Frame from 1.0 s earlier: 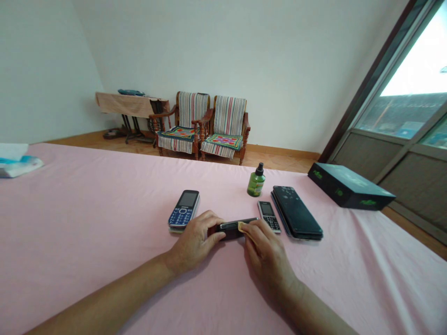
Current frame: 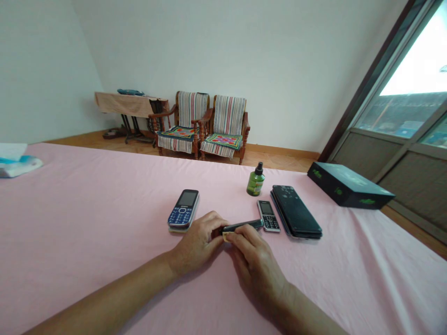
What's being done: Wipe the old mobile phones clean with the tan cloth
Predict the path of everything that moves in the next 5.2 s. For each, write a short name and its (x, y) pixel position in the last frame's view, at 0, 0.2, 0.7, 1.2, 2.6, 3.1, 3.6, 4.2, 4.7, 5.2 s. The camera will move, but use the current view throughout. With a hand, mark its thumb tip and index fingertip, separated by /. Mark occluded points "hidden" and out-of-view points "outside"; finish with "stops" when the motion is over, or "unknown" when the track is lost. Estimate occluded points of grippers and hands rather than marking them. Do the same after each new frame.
black touchscreen phone: (237, 227) (237, 227) (235, 228) (235, 229) (239, 220) (242, 220) (244, 222) (245, 233) (243, 233) (241, 237)
tan cloth: (227, 236) (228, 236) (256, 235) (260, 237) (261, 239) (247, 256) (249, 259) (248, 266) (265, 233) (255, 232)
left hand: (236, 237)/(236, 232) (235, 236)/(237, 232) (228, 234)/(231, 230) (226, 233)/(229, 230) (225, 227)/(226, 228) (233, 236)/(232, 233) (236, 239)/(240, 215) (242, 248)/(248, 226) (240, 253)/(247, 232) (244, 255)/(247, 240)
right hand: (233, 245)/(222, 243) (235, 243)/(224, 241) (260, 230)/(250, 226) (261, 224)/(251, 216) (261, 216)/(254, 211) (246, 227)/(240, 235) (240, 235)/(238, 237) (239, 240)/(237, 250) (266, 218)/(264, 212) (256, 228)/(244, 224)

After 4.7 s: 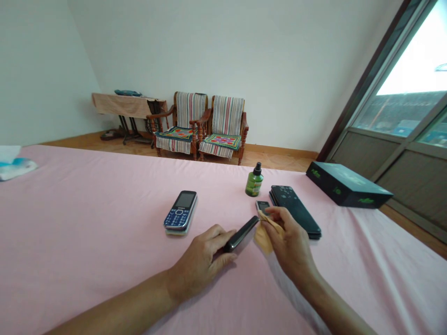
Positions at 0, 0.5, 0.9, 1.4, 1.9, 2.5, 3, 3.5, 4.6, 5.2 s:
black touchscreen phone: (242, 234) (239, 239) (242, 231) (239, 239) (242, 230) (240, 239) (239, 240) (234, 235) (227, 240) (231, 239)
tan cloth: (264, 234) (253, 233) (236, 248) (252, 236) (230, 244) (242, 237) (247, 251) (256, 238) (244, 249) (249, 246)
left hand: (239, 256)/(246, 234) (242, 258)/(246, 242) (237, 252)/(240, 253) (238, 254)/(243, 246) (235, 252)/(235, 258) (238, 255)/(240, 252) (233, 253)/(235, 256) (232, 243)/(237, 235) (229, 243)/(235, 231) (229, 245)/(237, 236)
right hand: (265, 219)/(263, 212) (254, 230)/(242, 225) (241, 246)/(227, 242) (255, 229)/(244, 224) (237, 250)/(223, 242) (247, 241)/(234, 239) (248, 239)/(235, 235) (257, 226)/(248, 220) (251, 245)/(239, 232) (256, 241)/(242, 232)

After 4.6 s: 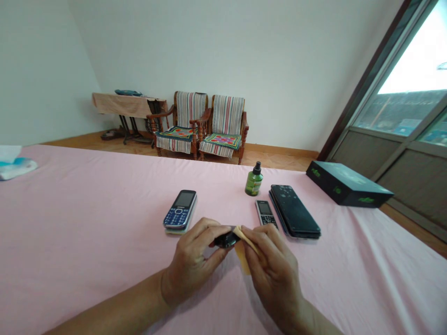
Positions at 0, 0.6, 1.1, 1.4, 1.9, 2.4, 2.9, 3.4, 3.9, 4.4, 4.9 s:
black touchscreen phone: (226, 239) (230, 238) (229, 240) (231, 236) (230, 235) (237, 241) (239, 248) (234, 243) stops
tan cloth: (243, 248) (248, 245) (239, 243) (220, 258) (228, 250) (248, 251) (247, 231) (248, 250) (238, 251) (234, 221) (235, 253)
left hand: (228, 242)/(234, 230) (228, 244)/(235, 235) (229, 245)/(235, 237) (230, 249)/(235, 236) (228, 244)/(233, 233) (231, 255)/(239, 247) (224, 263)/(240, 262) (225, 262)/(236, 259) (236, 272)/(235, 222) (235, 275)/(236, 222) (236, 287)/(234, 225)
right hand: (249, 244)/(237, 231) (255, 240)/(241, 231) (249, 250)/(233, 237) (234, 265)/(217, 260) (241, 255)/(225, 246) (251, 252)/(239, 256) (248, 231)/(238, 230) (249, 253)/(239, 254) (243, 254)/(228, 257) (239, 220)/(232, 228) (242, 257)/(233, 266)

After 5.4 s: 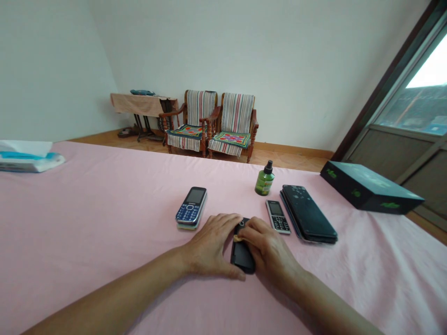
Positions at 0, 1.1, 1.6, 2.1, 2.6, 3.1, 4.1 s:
black touchscreen phone: (243, 248) (243, 238) (244, 243) (247, 252) (240, 247) stops
tan cloth: (239, 239) (234, 264) (258, 252) (264, 252) (261, 256) (261, 254) (262, 258)
left hand: (246, 283)/(247, 220) (235, 272)/(246, 220) (242, 280)/(242, 225) (246, 272)/(249, 233) (242, 266)/(232, 246) (244, 266)/(233, 248) (240, 288)/(242, 217)
right hand: (246, 238)/(237, 245) (244, 268)/(235, 275) (261, 254)/(255, 258) (268, 256)/(261, 261) (266, 259)/(257, 265) (264, 256)/(256, 267) (261, 261)/(255, 266)

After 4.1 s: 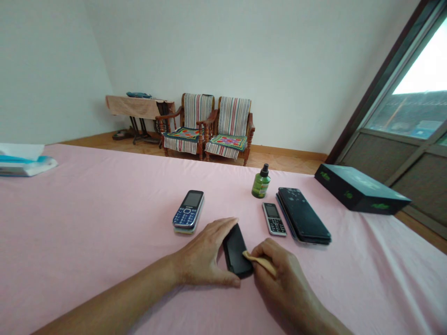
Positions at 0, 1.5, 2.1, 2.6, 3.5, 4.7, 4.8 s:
tan cloth: (260, 262) (239, 268) (236, 225) (245, 228) (254, 256) (225, 265) (229, 273)
left hand: (238, 292)/(239, 221) (240, 282)/(232, 288) (244, 295)/(242, 261) (243, 297)/(241, 259) (243, 294)/(241, 258) (237, 286)/(240, 240) (233, 284)/(241, 241)
right hand: (258, 264)/(253, 269) (238, 268)/(226, 279) (239, 227)/(227, 228) (252, 233)/(243, 240) (257, 262)/(250, 268) (237, 267)/(220, 274) (238, 278)/(223, 288)

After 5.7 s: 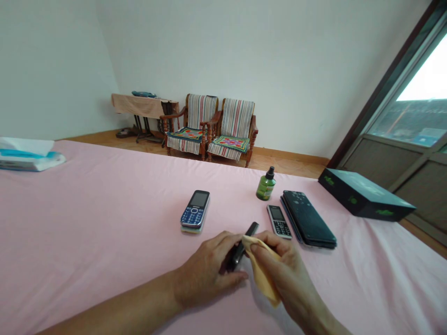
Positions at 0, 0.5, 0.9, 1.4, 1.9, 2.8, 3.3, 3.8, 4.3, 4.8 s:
black touchscreen phone: (241, 248) (240, 252) (239, 247) (238, 250) (237, 247) (282, 216) stops
tan cloth: (261, 270) (264, 236) (239, 267) (285, 273) (285, 268) (293, 272) (290, 270) (284, 275) stops
blue keypad phone: (195, 209) (195, 209) (195, 209) (195, 209) (195, 209) (195, 209) (195, 209) (195, 209) (195, 209) (220, 230)
left hand: (247, 277)/(252, 249) (240, 267)/(246, 260) (233, 266)/(246, 248) (243, 266)/(240, 242) (236, 288)/(246, 215) (288, 243)/(284, 194) (292, 242)/(283, 194) (223, 208)/(217, 183) (197, 216)/(197, 189) (219, 238)/(225, 208)
right hand: (248, 244)/(245, 250) (264, 237)/(252, 233) (245, 270)/(225, 265) (278, 261)/(269, 262) (280, 256)/(272, 259) (294, 263)/(282, 256) (291, 259)/(278, 253) (280, 263)/(271, 264) (276, 259)/(269, 263) (277, 259)/(270, 262)

